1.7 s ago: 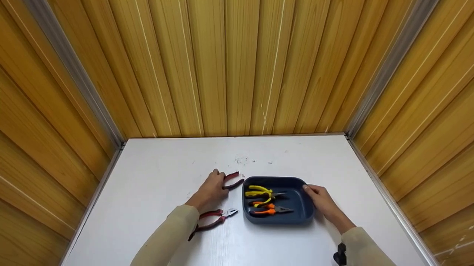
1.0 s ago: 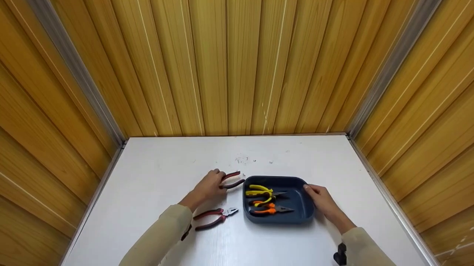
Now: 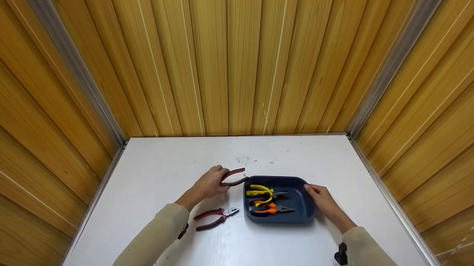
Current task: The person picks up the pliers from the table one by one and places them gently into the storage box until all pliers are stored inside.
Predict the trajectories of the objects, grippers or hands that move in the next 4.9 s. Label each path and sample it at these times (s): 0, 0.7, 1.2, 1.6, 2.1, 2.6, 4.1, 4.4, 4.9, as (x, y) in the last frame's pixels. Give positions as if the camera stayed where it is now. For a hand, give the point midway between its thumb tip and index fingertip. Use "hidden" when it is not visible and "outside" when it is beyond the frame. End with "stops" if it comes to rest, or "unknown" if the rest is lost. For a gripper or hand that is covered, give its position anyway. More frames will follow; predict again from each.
red and black cutting pliers: (230, 178) (236, 179) (241, 180) (245, 181) (251, 182) (260, 186) (277, 197) (278, 200) (282, 203)
left hand: (233, 182) (239, 184) (244, 185) (248, 186) (255, 187) (262, 190) (278, 199) (280, 203) (283, 206)

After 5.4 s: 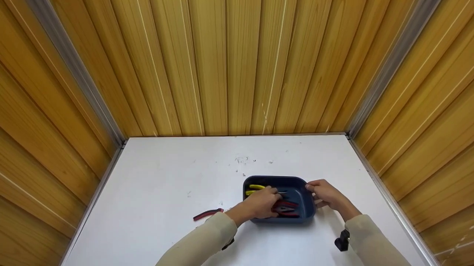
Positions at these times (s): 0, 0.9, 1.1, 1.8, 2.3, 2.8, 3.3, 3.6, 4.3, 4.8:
left hand: (283, 210) (280, 208) (277, 206) (266, 198) (260, 198) (255, 198) (245, 197) (239, 197) (230, 208) (224, 217)

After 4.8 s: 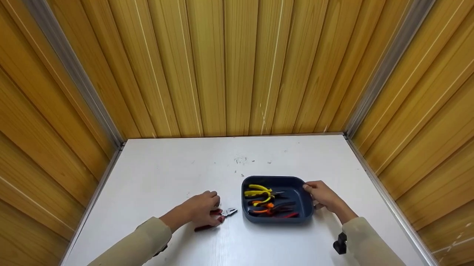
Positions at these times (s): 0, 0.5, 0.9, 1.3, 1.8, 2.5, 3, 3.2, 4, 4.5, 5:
red and black combination pliers with silver jaws: (220, 216) (219, 217) (218, 216) (217, 212) (217, 209) (218, 202) (216, 201) (217, 199) (229, 194) (239, 191) (248, 191)
left hand: (223, 217) (220, 222) (219, 220) (218, 216) (218, 212) (219, 206) (219, 203) (220, 201) (231, 197) (242, 193) (250, 193)

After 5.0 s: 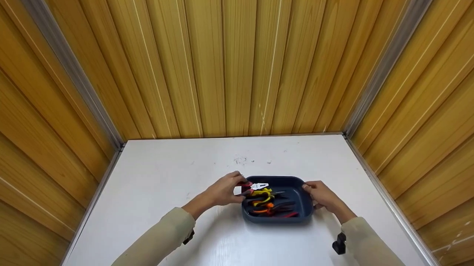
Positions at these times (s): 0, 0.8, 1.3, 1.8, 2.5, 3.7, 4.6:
red and black combination pliers with silver jaws: (247, 188) (258, 188) (263, 189) (272, 188) (279, 191) (277, 200) (273, 202)
left hand: (250, 193) (260, 193) (265, 194) (274, 193) (280, 195) (279, 198) (266, 200)

